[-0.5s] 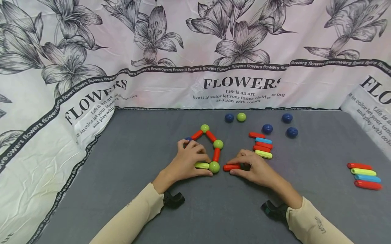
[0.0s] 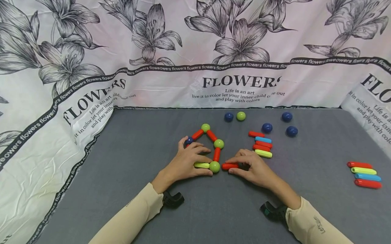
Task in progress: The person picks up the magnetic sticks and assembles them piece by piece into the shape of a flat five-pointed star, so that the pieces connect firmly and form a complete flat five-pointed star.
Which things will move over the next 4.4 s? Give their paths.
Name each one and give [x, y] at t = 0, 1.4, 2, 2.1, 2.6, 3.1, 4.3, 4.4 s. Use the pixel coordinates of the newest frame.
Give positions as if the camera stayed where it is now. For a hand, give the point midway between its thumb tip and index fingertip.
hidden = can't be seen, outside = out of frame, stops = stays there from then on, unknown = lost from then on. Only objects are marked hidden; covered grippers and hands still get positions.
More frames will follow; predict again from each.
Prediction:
yellow-green magnetic stick: [263, 153] [263, 153] [263, 153] [263, 153] [263, 153] [263, 153] [258, 153] [252, 152]
right hand: [230, 167] [229, 163] [241, 152] [245, 148] [271, 135] [262, 142] [260, 151] [254, 151]

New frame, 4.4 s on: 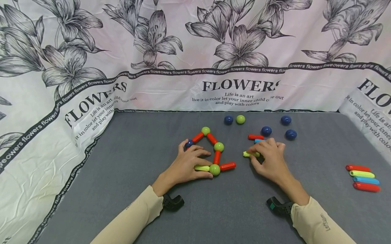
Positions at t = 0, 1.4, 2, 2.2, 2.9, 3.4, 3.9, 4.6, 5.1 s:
yellow-green magnetic stick: [251, 155] [237, 157] [233, 157] stops
right hand: [253, 153] [237, 158] [237, 157] [236, 155] [231, 171] [231, 170] [230, 169] [231, 167] [232, 163]

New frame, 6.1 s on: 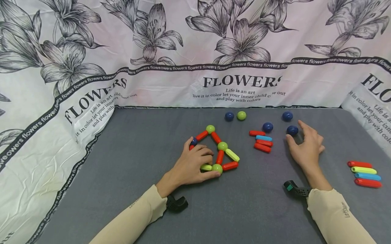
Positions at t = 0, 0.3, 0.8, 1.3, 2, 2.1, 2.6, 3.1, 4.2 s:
magnetic stick-and-ball pentagon frame: [207, 150] [207, 151] [205, 150] [204, 149] [202, 140] [202, 140] [201, 142] [201, 142] [197, 139]
red magnetic stick: [230, 166] [230, 166] [229, 164] [228, 163] [219, 159] [219, 159] [217, 162] [217, 162] [201, 165]
yellow-green magnetic stick: [232, 155] [232, 155] [230, 153] [230, 152] [224, 150] [224, 150] [223, 151] [222, 152] [209, 158]
blue magnetic ball: [292, 131] [287, 136] [278, 134] [253, 146] [237, 159] [235, 160] [230, 163] [230, 163] [207, 172]
left hand: [218, 170] [218, 170] [216, 169] [217, 167] [212, 155] [216, 157] [218, 162] [218, 162] [205, 148]
right hand: [294, 128] [287, 132] [278, 134] [254, 147] [238, 159] [235, 161] [231, 163] [230, 163] [236, 156]

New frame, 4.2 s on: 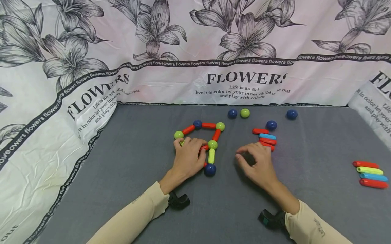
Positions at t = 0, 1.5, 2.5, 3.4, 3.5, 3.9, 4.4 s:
magnetic stick-and-ball pentagon frame: [200, 137] [207, 144] [207, 144] [210, 147] stops
red magnetic stick: [203, 163] [208, 173] [208, 173] [209, 177] stops
yellow-green magnetic stick: [211, 156] [218, 166] [217, 166] [219, 171] stops
blue magnetic ball: [210, 170] [215, 181] [216, 181] [216, 186] stops
red magnetic stick: [267, 146] [234, 157] [232, 153] [236, 158] stops
red magnetic stick: [268, 141] [268, 141] [268, 141] [252, 145] [249, 146] [244, 147] [241, 147]
left hand: [208, 146] [215, 155] [214, 156] [217, 159] stops
right hand: [239, 154] [233, 158] [244, 148] [253, 146] [251, 147] [246, 148] [246, 149]

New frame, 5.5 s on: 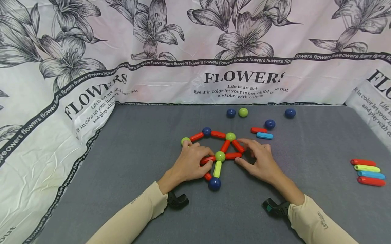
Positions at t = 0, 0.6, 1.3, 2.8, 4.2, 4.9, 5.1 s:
magnetic stick-and-ball pentagon frame: [207, 146] [208, 144] [208, 141] [199, 146] [198, 147] stops
red magnetic stick: [207, 176] [203, 173] hidden hidden [201, 178] [200, 179] [198, 180]
yellow-green magnetic stick: [218, 169] [213, 166] [208, 163] [212, 166] [209, 170] [209, 171] [207, 173]
blue magnetic ball: [214, 184] [208, 180] [201, 176] [210, 180] [207, 184] [206, 184] [204, 186]
red magnetic stick: [233, 156] [230, 156] [228, 156] [224, 152] [223, 154] [222, 155] [221, 156]
red magnetic stick: [238, 146] [236, 147] [235, 148] [228, 142] [226, 145] stops
blue magnetic ball: [290, 113] [290, 113] [290, 113] [290, 113] [288, 118] [299, 124] [295, 128]
left hand: [215, 158] [211, 156] [213, 149] [219, 155] stops
right hand: [239, 150] [238, 152] [235, 157] [279, 130] [287, 114] [297, 122] [292, 127]

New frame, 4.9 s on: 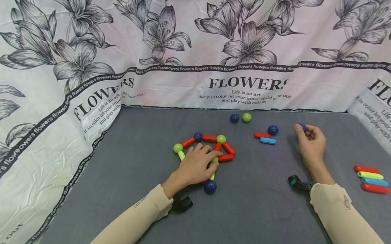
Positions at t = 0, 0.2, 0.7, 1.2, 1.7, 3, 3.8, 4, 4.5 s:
yellow-green magnetic stick: [213, 174] [211, 176] [211, 175] [209, 170] [210, 171] [206, 175] [203, 177] [203, 177] [206, 169]
blue magnetic ball: [210, 187] [208, 188] [208, 188] [206, 185] [207, 186] [199, 189] [196, 189] [197, 189] [199, 184]
red magnetic stick: [225, 158] [224, 159] [225, 159] [223, 158] [225, 159] [225, 165] [223, 166] [223, 166] [225, 163]
red magnetic stick: [229, 148] [228, 150] [228, 151] [227, 149] [228, 149] [232, 157] [229, 156] [229, 156] [232, 153]
blue magnetic ball: [302, 129] [298, 133] [262, 146] [244, 156] [238, 158] [238, 168] [236, 169] [237, 168] [239, 166]
right hand: [300, 127] [295, 132] [261, 146] [244, 156] [237, 158] [238, 159] [235, 169] [235, 168] [236, 165]

